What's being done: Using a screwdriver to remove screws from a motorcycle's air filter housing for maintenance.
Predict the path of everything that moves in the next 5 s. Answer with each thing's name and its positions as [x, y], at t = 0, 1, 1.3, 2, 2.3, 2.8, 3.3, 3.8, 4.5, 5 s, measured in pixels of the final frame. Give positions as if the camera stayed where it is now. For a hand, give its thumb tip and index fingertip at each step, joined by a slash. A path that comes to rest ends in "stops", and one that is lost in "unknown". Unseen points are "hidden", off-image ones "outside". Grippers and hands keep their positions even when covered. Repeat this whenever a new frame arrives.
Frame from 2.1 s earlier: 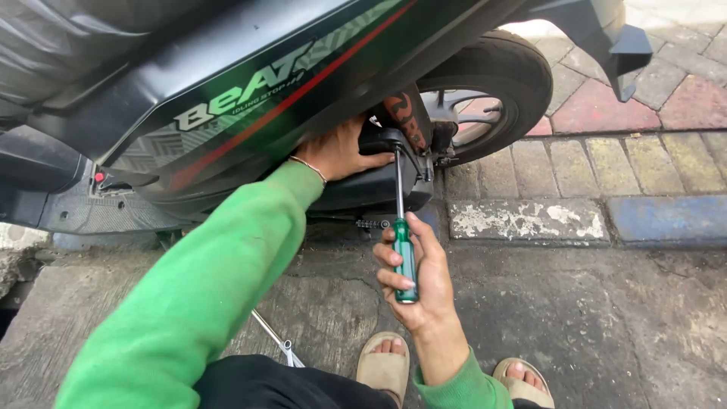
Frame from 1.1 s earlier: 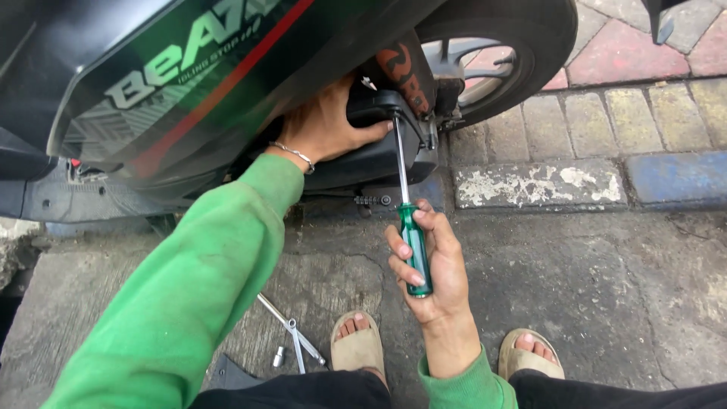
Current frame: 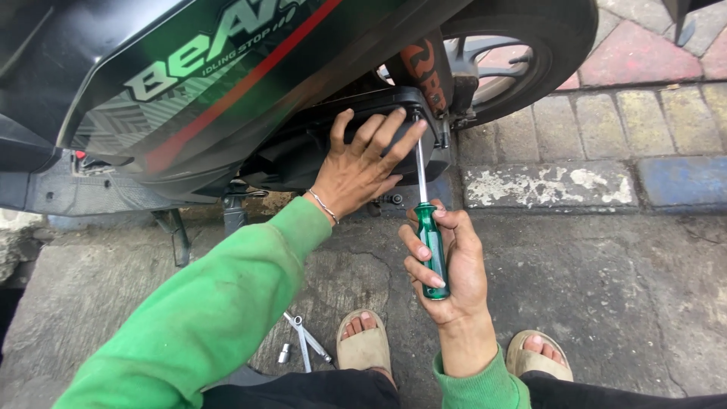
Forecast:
left hand: [395, 169]/[421, 126] [386, 132]/[354, 55] [386, 129]/[364, 54] [407, 126]/[434, 101] [435, 138]/[437, 115] [418, 116]/[446, 94] [409, 125]/[360, 51] [409, 127]/[372, 51] stops
right hand: [435, 213]/[435, 212] [428, 218]/[422, 223] [437, 212]/[425, 208] [431, 216]/[420, 203] [430, 218]/[422, 205] [421, 234]/[401, 222] [428, 220]/[400, 221] [430, 213]/[395, 226] [432, 210]/[417, 218] [405, 226]/[407, 233]

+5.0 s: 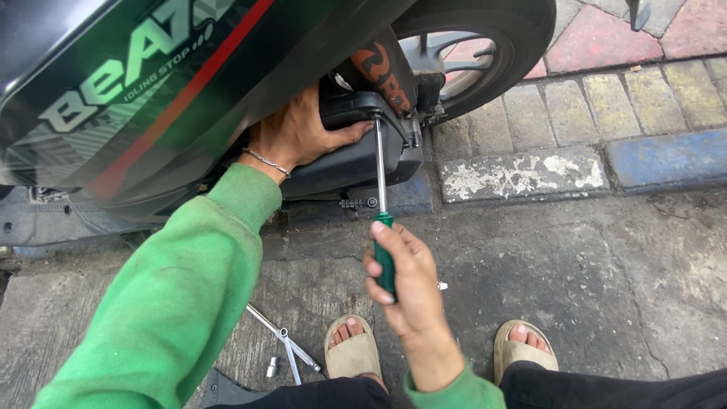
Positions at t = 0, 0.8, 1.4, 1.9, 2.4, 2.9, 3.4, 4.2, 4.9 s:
green-handled screwdriver: [383, 216] [378, 217] [393, 208] [386, 216] [392, 216] [401, 214] stops
right hand: [374, 231]/[378, 238] [398, 217]/[347, 214] [391, 217]/[374, 241] [404, 211]/[356, 231] [386, 235]/[366, 232] [392, 230]/[376, 232] stops

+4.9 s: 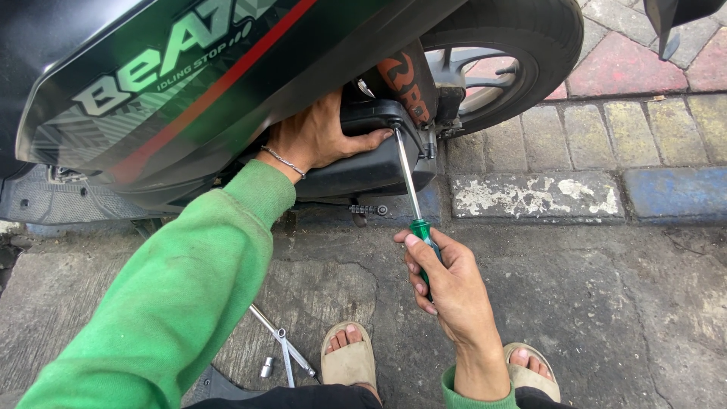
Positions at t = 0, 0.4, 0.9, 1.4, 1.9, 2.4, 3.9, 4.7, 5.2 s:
green-handled screwdriver: [419, 224] [412, 223] [399, 219] [398, 223] [414, 223] [402, 221] [398, 225] [397, 226] [403, 221]
left hand: [390, 137]/[355, 58] [391, 137]/[355, 60] [391, 136]/[357, 64] [388, 137]/[352, 62] [388, 136]/[351, 59] [387, 138]/[351, 62] [361, 134]/[397, 153] [369, 124]/[401, 145] [391, 129]/[415, 129]
right hand: [407, 239]/[394, 241] [418, 230]/[388, 235] [417, 215]/[410, 236] [416, 214]/[386, 240] [443, 204]/[404, 225] [416, 213]/[411, 221] [414, 216]/[380, 236] [388, 239]/[390, 239] [398, 226]/[383, 224]

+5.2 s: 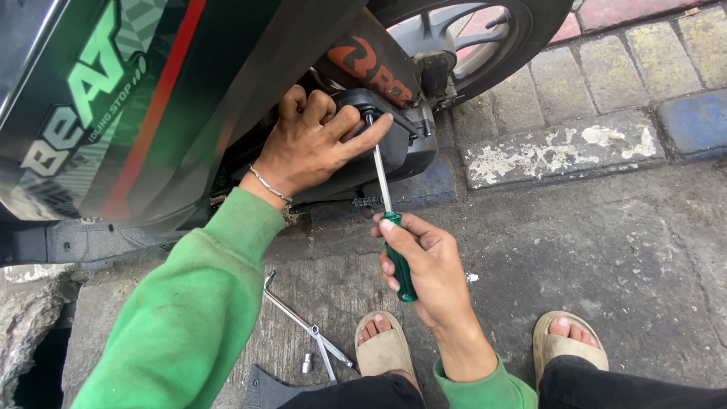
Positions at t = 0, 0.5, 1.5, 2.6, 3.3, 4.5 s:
green-handled screwdriver: [391, 216] [375, 223] [374, 223] [390, 218] [387, 217] [392, 211]
left hand: [357, 122]/[385, 116] [377, 172]/[391, 148] [375, 171]/[385, 140] [378, 177]/[392, 147] [380, 170]/[394, 138] [365, 157]/[377, 130]
right hand: [385, 222]/[373, 221] [384, 221]/[351, 221] [373, 237]/[358, 222] [399, 215]/[372, 228] [387, 232]/[370, 226] [395, 222]/[388, 246]

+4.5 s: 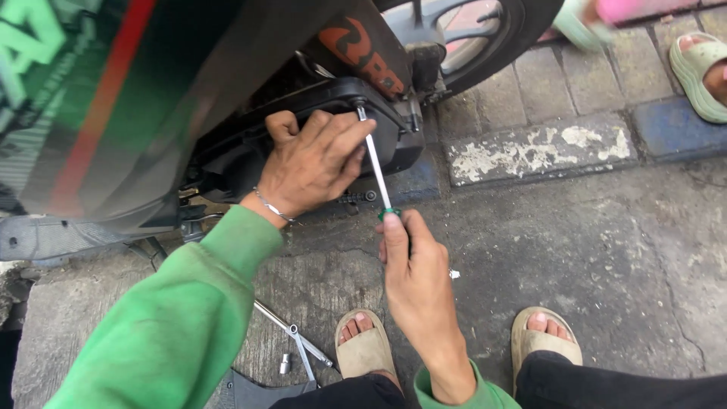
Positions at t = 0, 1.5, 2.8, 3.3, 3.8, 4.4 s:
green-handled screwdriver: [387, 208] [353, 224] hidden [412, 279] [425, 283] [333, 302]
small dark screw: hidden hidden [335, 400] [335, 400] [332, 395] [190, 378]
left hand: [359, 148]/[373, 120] [346, 122]/[305, 56] outside [350, 394]/[340, 388] [338, 395]/[329, 397] [212, 384]/[193, 396]
right hand: [392, 219]/[382, 244] [371, 219]/[341, 254] unknown

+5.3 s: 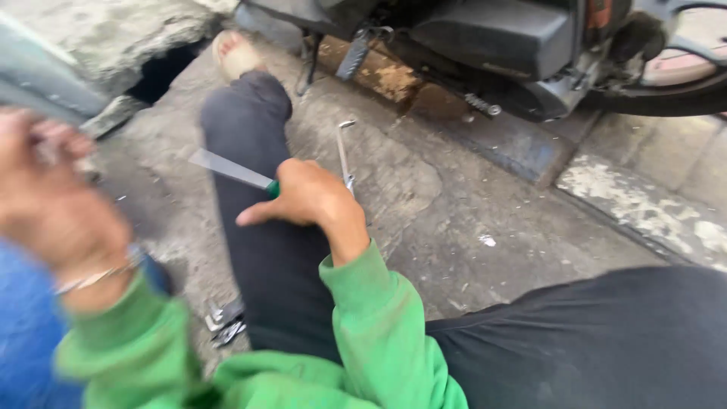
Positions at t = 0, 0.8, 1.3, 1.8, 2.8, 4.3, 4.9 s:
green-handled screwdriver: [256, 181] [274, 203] [396, 103] [466, 148] [452, 134] [483, 126] [483, 129]
small dark screw: hidden [122, 75] outside [497, 11] [472, 9] [521, 22] [485, 91]
left hand: [45, 135]/[38, 137] [138, 86]/[113, 93] outside [474, 45]/[505, 33] [455, 46]/[481, 22] [467, 83]/[536, 35] [491, 57]/outside
right hand: [244, 224]/[291, 204] [261, 229]/[273, 226] [373, 129]/[357, 109] [438, 153]/[434, 143] [430, 137]/[424, 132] [462, 118]/[451, 119] [467, 123]/[458, 121]

